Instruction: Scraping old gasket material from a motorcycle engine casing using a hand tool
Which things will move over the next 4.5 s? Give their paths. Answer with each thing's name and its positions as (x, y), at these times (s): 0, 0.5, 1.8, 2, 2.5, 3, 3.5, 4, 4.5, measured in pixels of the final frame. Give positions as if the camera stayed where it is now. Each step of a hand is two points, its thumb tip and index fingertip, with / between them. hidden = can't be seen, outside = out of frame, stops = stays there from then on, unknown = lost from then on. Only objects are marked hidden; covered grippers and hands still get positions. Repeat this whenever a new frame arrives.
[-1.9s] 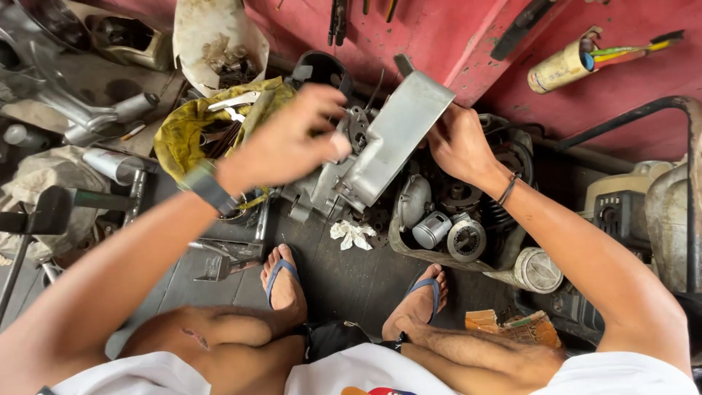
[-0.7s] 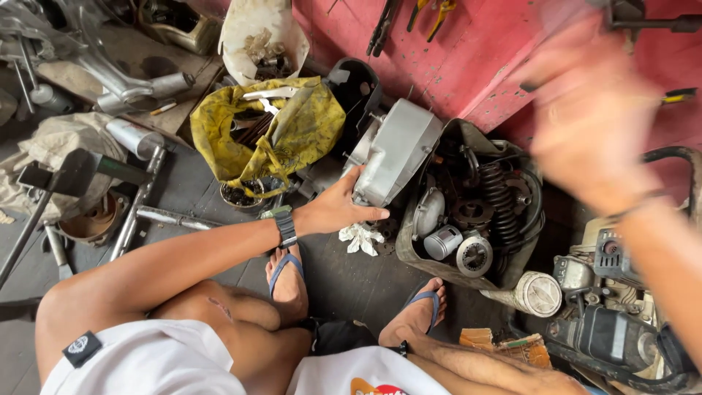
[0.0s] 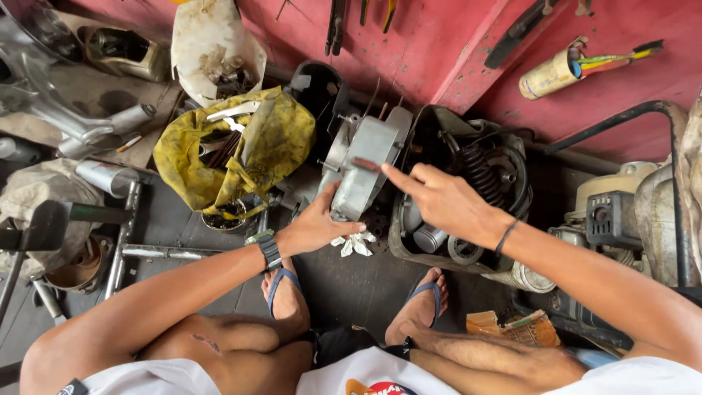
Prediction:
red-handled scraping brush: (393, 173) (383, 198) (398, 171) (427, 158) (493, 134) (404, 181) (404, 162) (396, 175) (387, 180)
left hand: (364, 227)/(349, 183) (366, 237)/(351, 189) (358, 228)/(338, 188) (367, 227)/(345, 193) (365, 232)/(337, 188) (367, 237)/(338, 191) (365, 231)/(337, 189) (365, 238)/(343, 198) (364, 239)/(339, 197)
right hand: (412, 188)/(386, 165) (417, 203)/(379, 183) (420, 185)/(388, 162) (425, 170)/(405, 150) (500, 104)/(480, 93) (403, 250)/(395, 162) (413, 199)/(401, 152) (414, 197)/(380, 174) (419, 196)/(375, 177)

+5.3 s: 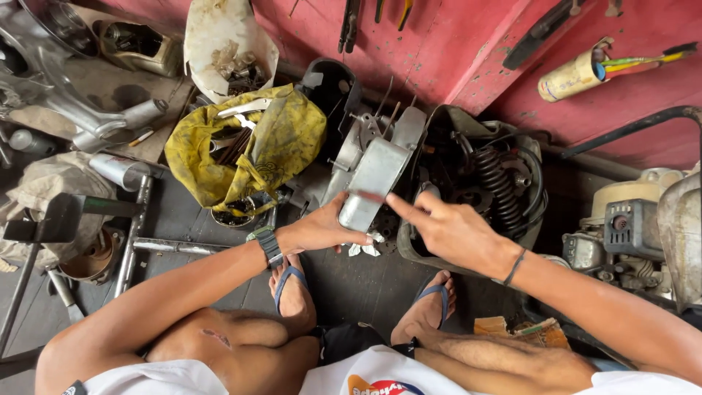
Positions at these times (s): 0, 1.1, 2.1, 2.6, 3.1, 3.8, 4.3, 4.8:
red-handled scraping brush: (395, 203) (414, 164) (410, 165) (408, 170) (396, 201) (399, 192) (404, 180) (409, 162)
right hand: (427, 212)/(393, 191) (427, 205)/(390, 184) (432, 186)/(396, 169) (430, 193)/(392, 180) (426, 208)/(395, 191) (430, 196)/(396, 179) (426, 193)/(398, 171) (421, 203)/(388, 189)

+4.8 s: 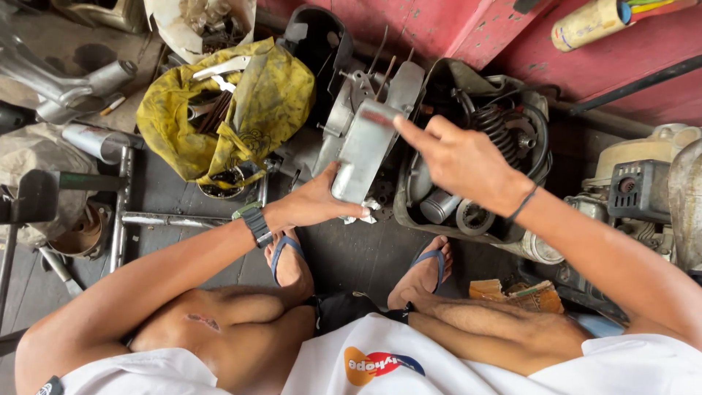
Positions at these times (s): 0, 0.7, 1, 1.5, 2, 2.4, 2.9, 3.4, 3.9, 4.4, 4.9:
red-handled scraping brush: (405, 127) (385, 156) (393, 162) (406, 133) (391, 171) (388, 171) (403, 150) (406, 149) (398, 172) (410, 151) (397, 170)
right hand: (417, 172)/(381, 158) (408, 180)/(373, 162) (416, 177)/(380, 153) (419, 183)/(379, 159) (419, 182)/(384, 159) (423, 178)/(381, 157) (423, 179)/(384, 157) (433, 166)/(397, 142) (428, 185)/(387, 162) (430, 170)/(395, 143) (439, 161)/(400, 138)

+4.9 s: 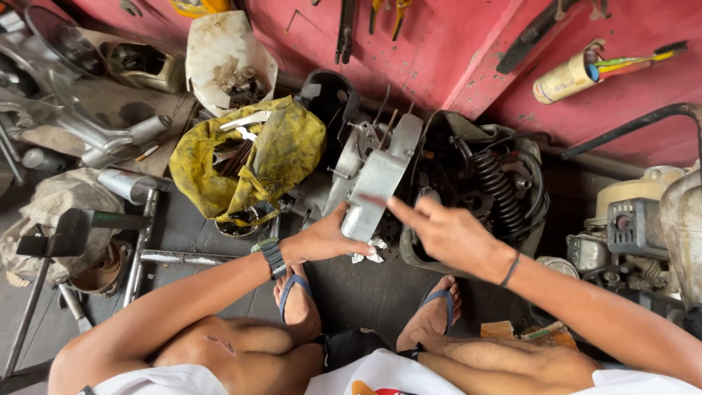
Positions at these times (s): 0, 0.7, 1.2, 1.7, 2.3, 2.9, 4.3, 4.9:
red-handled scraping brush: (398, 208) (390, 219) (402, 177) (393, 211) (399, 202) (396, 206) (421, 174) (411, 185)
right hand: (436, 200)/(400, 181) (414, 224)/(380, 205) (423, 202)/(391, 187) (429, 196)/(400, 183) (434, 203)/(397, 186) (428, 214)/(391, 197) (438, 198)/(409, 177) (433, 202)/(405, 182)

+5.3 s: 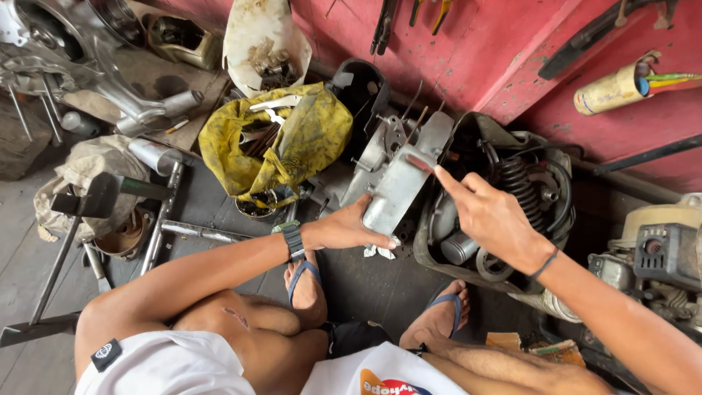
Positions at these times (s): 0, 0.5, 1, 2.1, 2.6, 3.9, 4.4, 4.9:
red-handled scraping brush: (441, 174) (414, 212) (447, 172) (426, 203) (437, 192) (419, 220) (439, 190) (435, 205)
right hand: (460, 204)/(433, 188) (445, 221)/(410, 197) (470, 198)/(441, 176) (454, 218)/(426, 198) (461, 199)/(432, 175) (446, 224)/(415, 202) (462, 211)/(433, 188) (459, 214)/(427, 193)

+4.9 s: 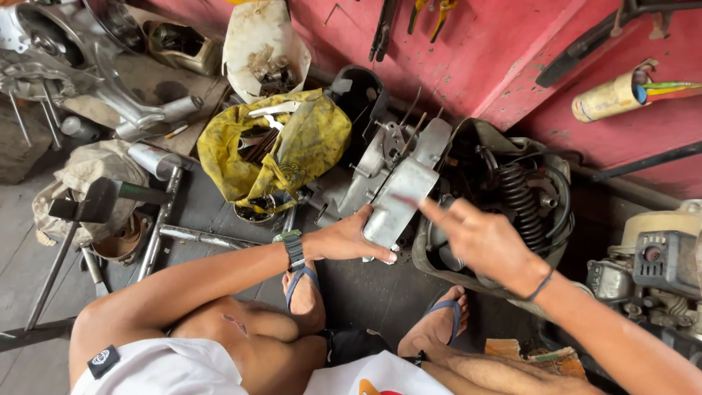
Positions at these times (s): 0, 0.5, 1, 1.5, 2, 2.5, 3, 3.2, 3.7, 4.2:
red-handled scraping brush: (430, 208) (428, 210) (441, 188) (421, 216) (447, 179) (414, 217) (438, 190) (423, 205) (437, 196) (435, 192)
right hand: (454, 217)/(422, 196) (454, 223)/(421, 200) (462, 209)/(432, 185) (449, 224)/(415, 204) (463, 202)/(439, 192) (448, 215)/(415, 194) (446, 223)/(417, 206) (450, 214)/(422, 201) (452, 215)/(429, 200) (458, 209)/(442, 200)

